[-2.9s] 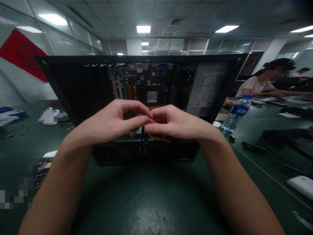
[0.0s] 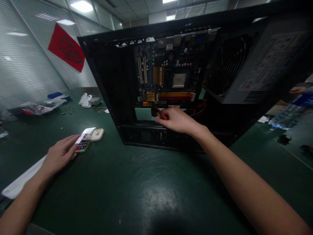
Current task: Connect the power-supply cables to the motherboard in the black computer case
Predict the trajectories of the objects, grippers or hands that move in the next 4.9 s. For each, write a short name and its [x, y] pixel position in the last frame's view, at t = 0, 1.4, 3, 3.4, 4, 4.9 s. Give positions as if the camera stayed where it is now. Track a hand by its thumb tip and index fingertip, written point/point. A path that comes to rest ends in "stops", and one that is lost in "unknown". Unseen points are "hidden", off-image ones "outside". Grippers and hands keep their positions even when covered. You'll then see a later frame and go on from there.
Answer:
left hand: [75, 144]/[78, 136] [85, 132]/[87, 130] [79, 135]/[77, 132] [76, 149]/[79, 134] [76, 150]/[78, 135] unknown

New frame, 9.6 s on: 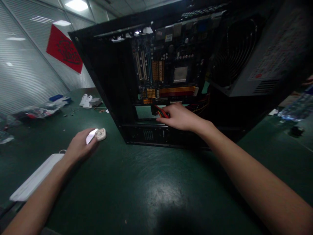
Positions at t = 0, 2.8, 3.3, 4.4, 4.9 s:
left hand: [97, 137]/[95, 129] [77, 145]/[75, 141] [79, 142]/[78, 140] [76, 146]/[72, 143] [74, 143]/[73, 141]

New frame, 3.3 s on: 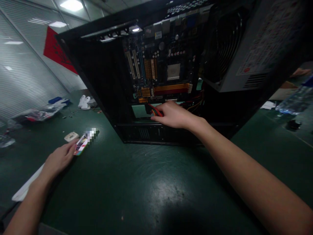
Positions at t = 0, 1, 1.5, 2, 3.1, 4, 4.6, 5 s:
smartphone in a green case: [85, 142] [84, 142] [85, 142] [85, 142] [87, 138] [88, 137] stops
left hand: [77, 144]/[76, 141] [74, 148]/[71, 144] [72, 144]/[71, 142] [76, 144]/[72, 142] [92, 136]/[82, 130] [93, 136]/[84, 131] [96, 134]/[85, 130] [93, 138]/[87, 129]

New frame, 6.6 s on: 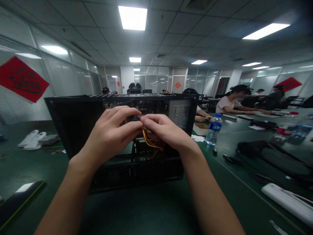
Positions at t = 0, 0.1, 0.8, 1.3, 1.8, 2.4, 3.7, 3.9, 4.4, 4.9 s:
red, yellow and black power cable bundle: [149, 136] [149, 137] [149, 137] [147, 138] [146, 140] [149, 142] [148, 147] [148, 147] [150, 140] [142, 147]
left hand: [138, 131]/[143, 129] [136, 132]/[141, 130] [136, 133]/[138, 129] [136, 139]/[139, 123] [135, 140]/[137, 123] [141, 140]/[143, 120] [138, 143]/[140, 124] [138, 143]/[139, 124] [144, 130]/[142, 134] [139, 137]/[136, 146]
right hand: [137, 120]/[140, 131] [138, 123]/[140, 127] [142, 123]/[140, 119] [141, 124]/[140, 119] [140, 126]/[140, 121] [141, 128]/[133, 126] [137, 137]/[128, 133] [136, 137]/[128, 132] [140, 121]/[143, 112] [139, 129]/[144, 126]

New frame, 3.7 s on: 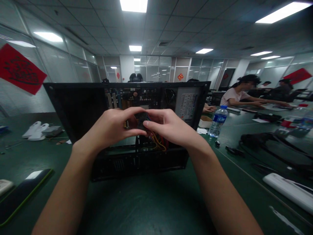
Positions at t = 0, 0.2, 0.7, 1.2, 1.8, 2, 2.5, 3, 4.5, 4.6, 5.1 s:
red, yellow and black power cable bundle: [154, 136] [154, 136] [155, 129] [146, 136] [144, 139] [145, 140] [144, 140] [144, 139] [147, 136] stops
left hand: [144, 132]/[145, 112] [143, 132]/[144, 113] [149, 118]/[146, 124] [143, 127]/[140, 136] [141, 136]/[138, 141] [140, 136]/[138, 141] [141, 135]/[138, 140] [140, 134]/[137, 135] [149, 135]/[144, 142] [149, 136]/[144, 142] [147, 137]/[142, 144]
right hand: [143, 125]/[133, 121] [142, 125]/[133, 121] [145, 110]/[148, 100] [143, 118]/[148, 116] [144, 129]/[151, 129] [144, 129]/[151, 129] [144, 129]/[150, 130] [144, 129]/[150, 130] [150, 127]/[150, 126] [152, 128]/[150, 129] [151, 131]/[149, 132]

